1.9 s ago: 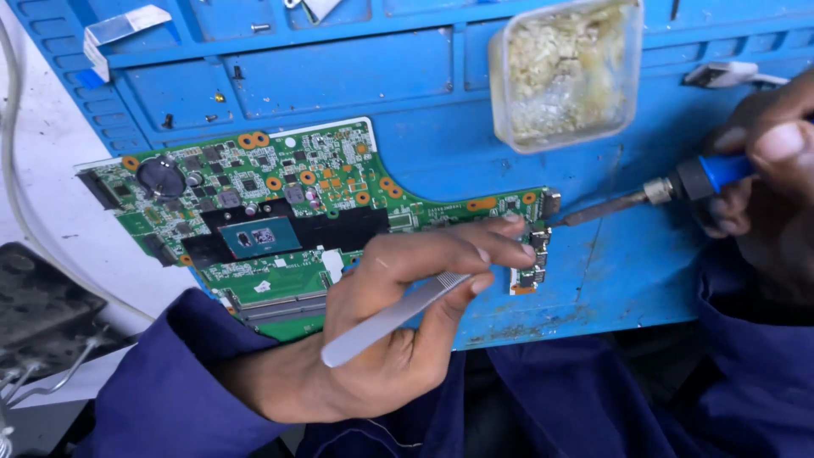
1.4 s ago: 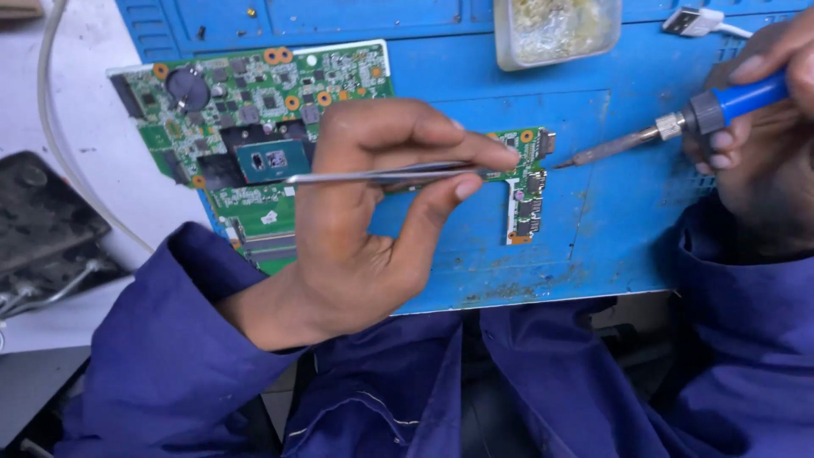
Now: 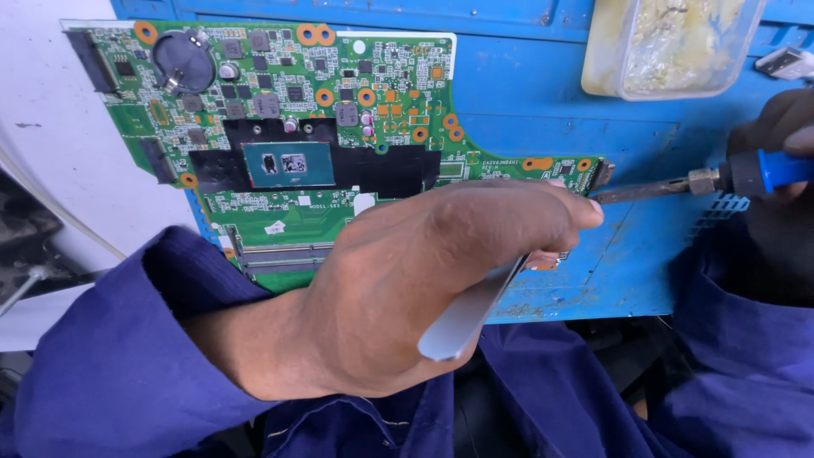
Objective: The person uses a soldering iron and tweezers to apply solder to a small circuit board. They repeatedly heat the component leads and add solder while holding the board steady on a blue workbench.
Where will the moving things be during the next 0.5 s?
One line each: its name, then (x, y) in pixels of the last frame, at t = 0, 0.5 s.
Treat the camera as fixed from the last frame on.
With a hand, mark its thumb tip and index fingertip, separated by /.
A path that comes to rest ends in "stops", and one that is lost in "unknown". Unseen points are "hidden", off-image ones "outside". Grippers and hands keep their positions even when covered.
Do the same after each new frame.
blue-handled soldering iron: (738, 176) (709, 100)
metal tweezers: (473, 307) (413, 282)
left hand: (499, 238)/(562, 233) (497, 255)/(502, 257)
right hand: (795, 169)/(773, 158) (756, 107)/(743, 118)

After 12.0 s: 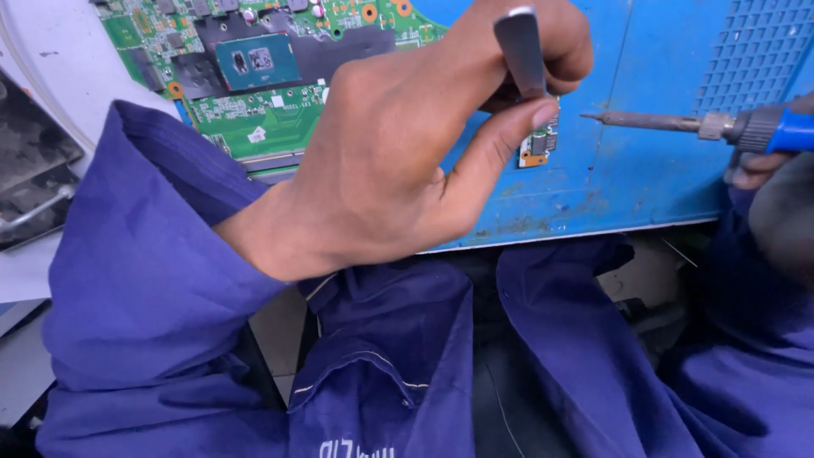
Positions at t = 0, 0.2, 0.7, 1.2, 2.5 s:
blue-handled soldering iron: (750, 130) (719, 137) (676, 135) (664, 132) (682, 131)
metal tweezers: (524, 57) (538, 58) (536, 65) (545, 70) (548, 44)
left hand: (547, 95)/(568, 84) (550, 94)/(574, 86) (545, 88)/(574, 81) (544, 94)/(574, 88) (527, 60)/(557, 64)
right hand: (805, 124)/(786, 135) (806, 160)/(790, 120) (746, 156)/(737, 128) (727, 153)/(723, 127) (747, 167)/(723, 136)

